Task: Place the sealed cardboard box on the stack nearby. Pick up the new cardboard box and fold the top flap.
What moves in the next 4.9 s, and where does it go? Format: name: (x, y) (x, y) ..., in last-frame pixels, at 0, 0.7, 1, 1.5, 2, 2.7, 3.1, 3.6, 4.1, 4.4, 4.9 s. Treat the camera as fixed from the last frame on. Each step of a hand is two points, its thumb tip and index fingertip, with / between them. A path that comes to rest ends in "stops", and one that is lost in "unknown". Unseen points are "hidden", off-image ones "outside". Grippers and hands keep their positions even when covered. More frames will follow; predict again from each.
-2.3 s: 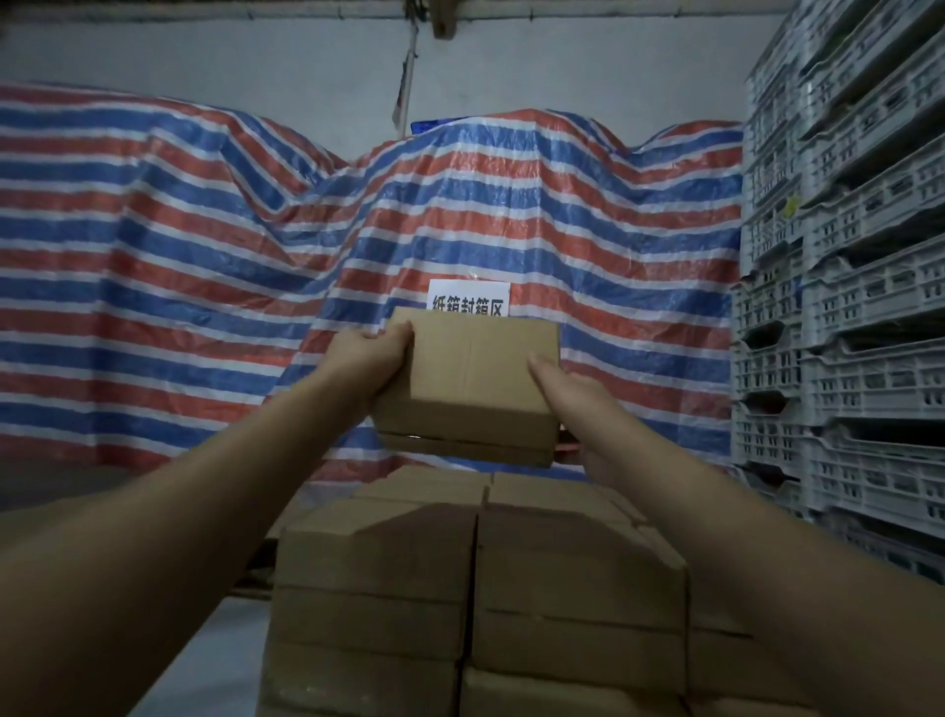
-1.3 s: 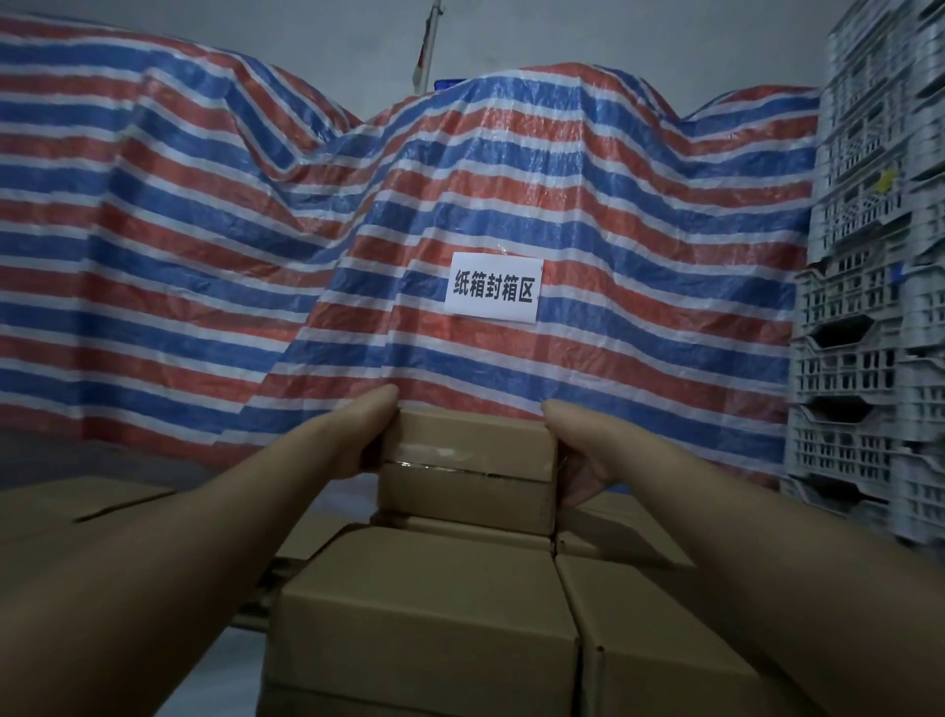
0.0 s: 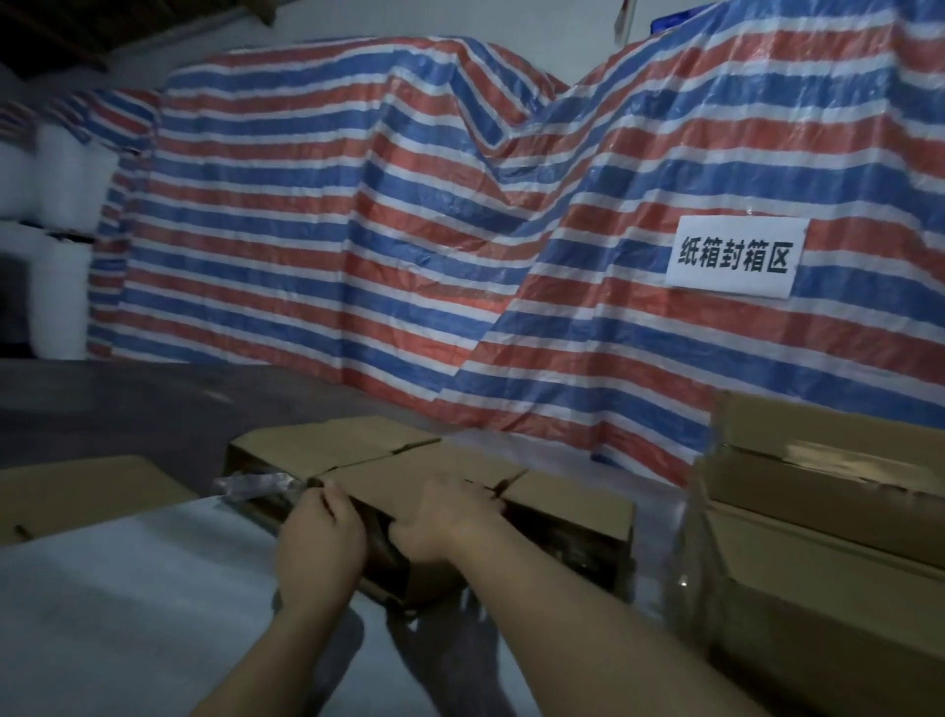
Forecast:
small brown cardboard box: (411, 510) (420, 512) (417, 597) outside hidden hidden hidden hidden hidden hidden hidden
left hand: (325, 482)/(340, 513) (341, 469)/(347, 468) (311, 469)/(319, 460) outside unknown
right hand: (397, 525)/(431, 487) (467, 488)/(465, 484) (533, 473)/(522, 479) outside unknown

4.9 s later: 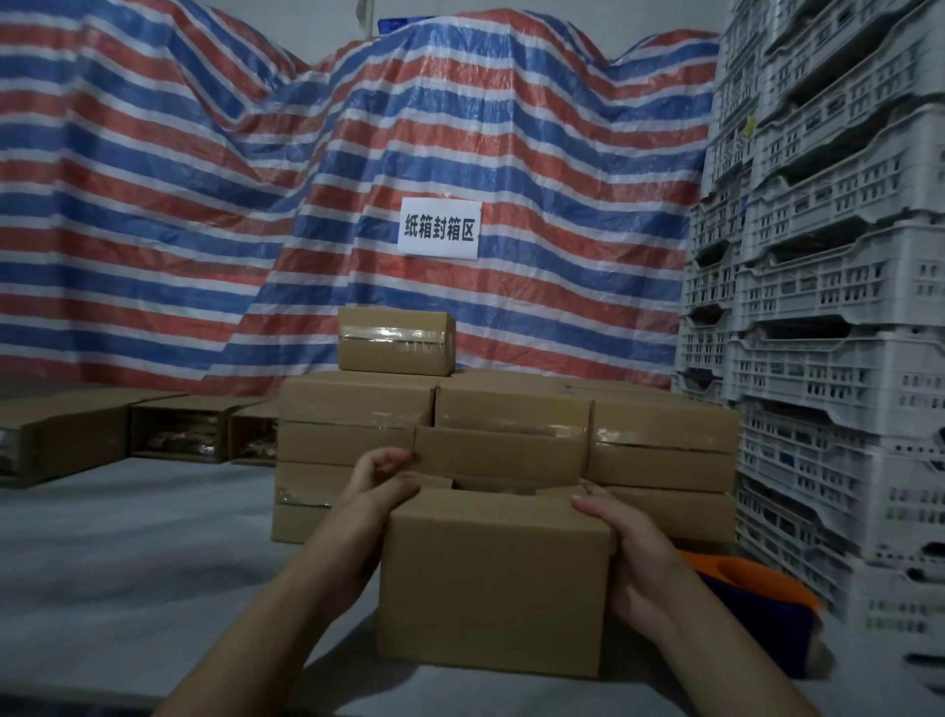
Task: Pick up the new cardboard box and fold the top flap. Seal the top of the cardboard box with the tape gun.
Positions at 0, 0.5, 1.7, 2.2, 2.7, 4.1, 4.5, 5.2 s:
orange and blue tape gun: (753, 609) (753, 609) (694, 598) (601, 393) (520, 425) (515, 454) stops
left hand: (420, 479)/(423, 454) (409, 476)/(433, 475) (510, 499)/(518, 475) (481, 446)/(497, 483) (424, 391)/(446, 416) (366, 477)/(367, 496) (401, 509)/(411, 532) (447, 494)/(435, 451)
right hand: (567, 496)/(549, 475) (568, 494)/(547, 458) (672, 565)/(715, 600) (600, 326)/(578, 365) (504, 366)/(495, 380) (472, 392)/(501, 419) (471, 397)/(496, 418) (471, 398)/(489, 420)

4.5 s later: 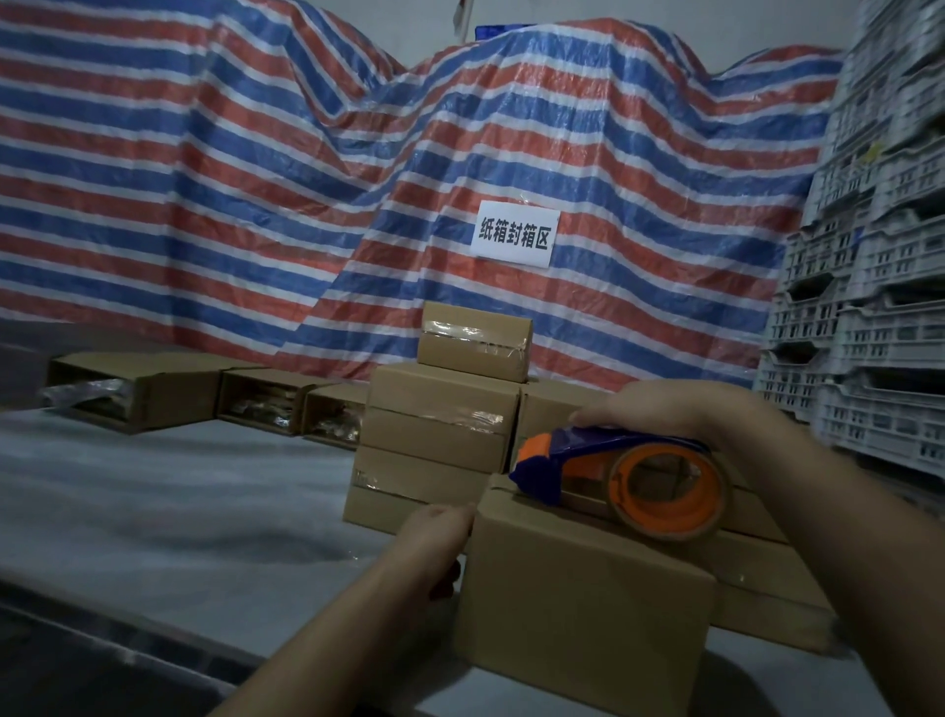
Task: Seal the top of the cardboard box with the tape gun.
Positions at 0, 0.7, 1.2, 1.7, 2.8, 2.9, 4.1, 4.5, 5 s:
orange and blue tape gun: (620, 479) (628, 476) (724, 488) (743, 506) (861, 578) (895, 570) (894, 594) (840, 635) (928, 699)
left hand: (480, 512)/(487, 537) (552, 508)/(527, 460) (553, 543)/(516, 470) (639, 577)/(584, 471) (724, 614)/(673, 547) (727, 612)/(674, 557) (729, 615)/(681, 530) (733, 614)/(691, 527) (735, 613)/(697, 524)
right hand: (565, 410)/(587, 435) (564, 411)/(581, 435) (636, 421)/(662, 456) (644, 446)/(688, 474) (742, 486)/(792, 543) (776, 475)/(809, 532) (754, 531)/(795, 514) (745, 567)/(832, 611) (764, 484)/(771, 548)

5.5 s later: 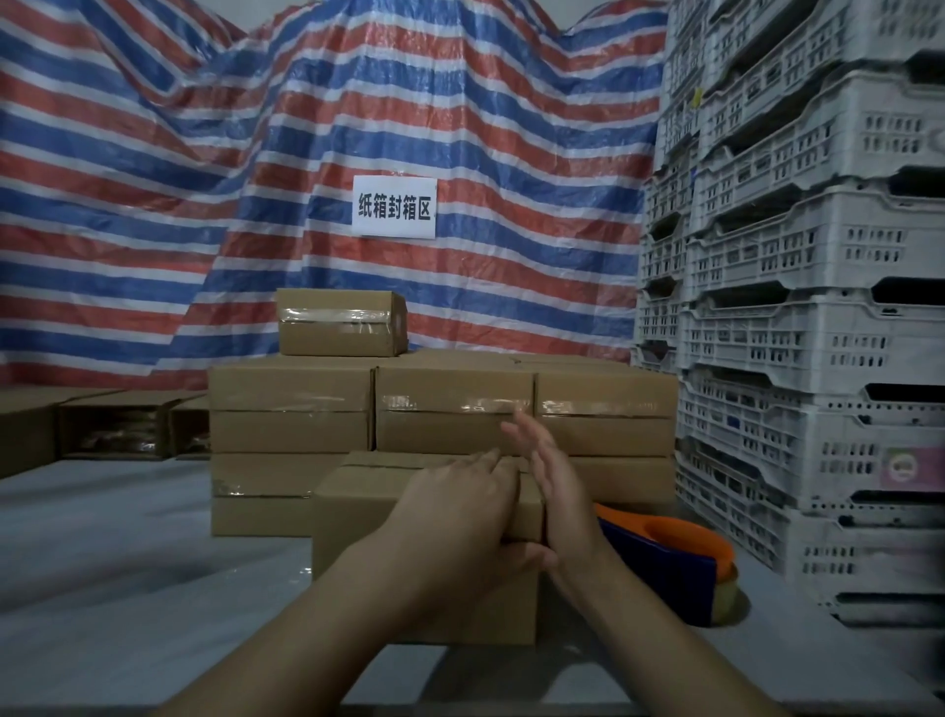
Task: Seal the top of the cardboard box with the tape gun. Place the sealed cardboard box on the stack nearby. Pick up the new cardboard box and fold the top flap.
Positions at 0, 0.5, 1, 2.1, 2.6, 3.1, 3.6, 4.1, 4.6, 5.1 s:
small brown cardboard box: (428, 550) (423, 549) (459, 337) (457, 322) stops
small brown cardboard box: (27, 430) (27, 430) (27, 430) (27, 430) (27, 430) (27, 430) (27, 430) outside outside outside
left hand: (554, 551)/(524, 452) (385, 468)/(346, 394) (379, 300)/(392, 298) (401, 267)/(385, 301) (376, 326)/(359, 299) (232, 271)/(236, 279) (63, 390)/(48, 428) outside outside outside
right hand: (535, 434)/(503, 411) (537, 479)/(533, 439) (572, 277)/(556, 291) (507, 281)/(491, 311) (504, 303)/(498, 318) (431, 208)/(440, 237) (139, 236)/(168, 252) outside outside (8, 364)/(7, 375)

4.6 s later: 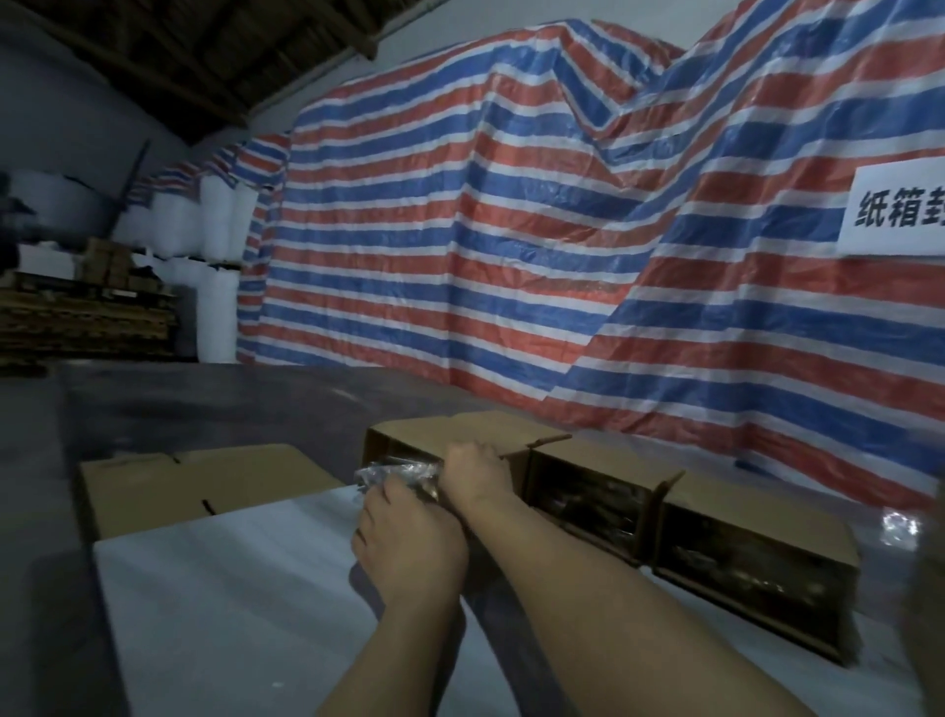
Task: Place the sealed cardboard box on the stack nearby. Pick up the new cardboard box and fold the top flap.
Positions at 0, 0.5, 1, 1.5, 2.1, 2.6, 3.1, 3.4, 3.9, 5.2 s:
small brown cardboard box: (443, 466) (498, 500) outside hidden hidden hidden hidden hidden hidden hidden
left hand: (413, 502)/(385, 473) (409, 392)/(418, 375) (564, 417)/(525, 413) unknown
right hand: (450, 468)/(455, 457) (556, 419)/(553, 434) (836, 516)/(833, 547) unknown

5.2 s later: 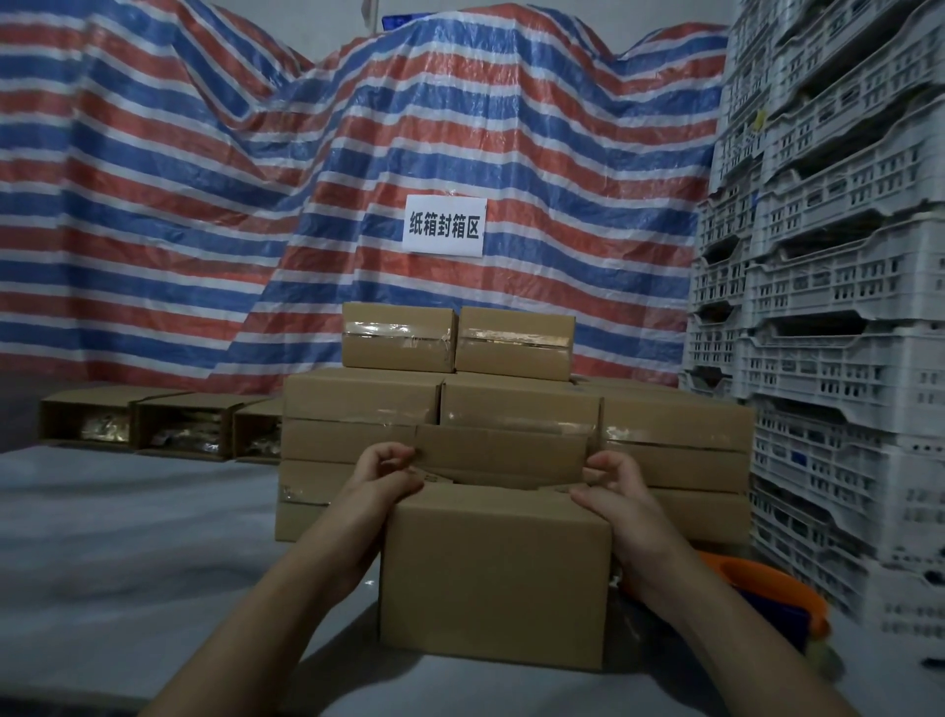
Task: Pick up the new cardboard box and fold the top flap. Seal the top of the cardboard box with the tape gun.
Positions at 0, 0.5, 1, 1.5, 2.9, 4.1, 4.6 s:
orange and blue tape gun: (760, 603) (760, 603) (760, 603) (760, 603) (503, 405) (543, 418) (491, 441)
left hand: (421, 474)/(422, 449) (419, 473)/(406, 411) (420, 466)/(442, 460) (540, 488)/(535, 472) (432, 381)/(469, 429) (405, 427)/(418, 432) (366, 449)/(373, 469)
right hand: (562, 487)/(576, 459) (561, 480)/(575, 423) (564, 484)/(548, 485) (604, 454)/(589, 476) (519, 348)/(514, 386) (535, 362)/(541, 396) (488, 380)/(510, 416)

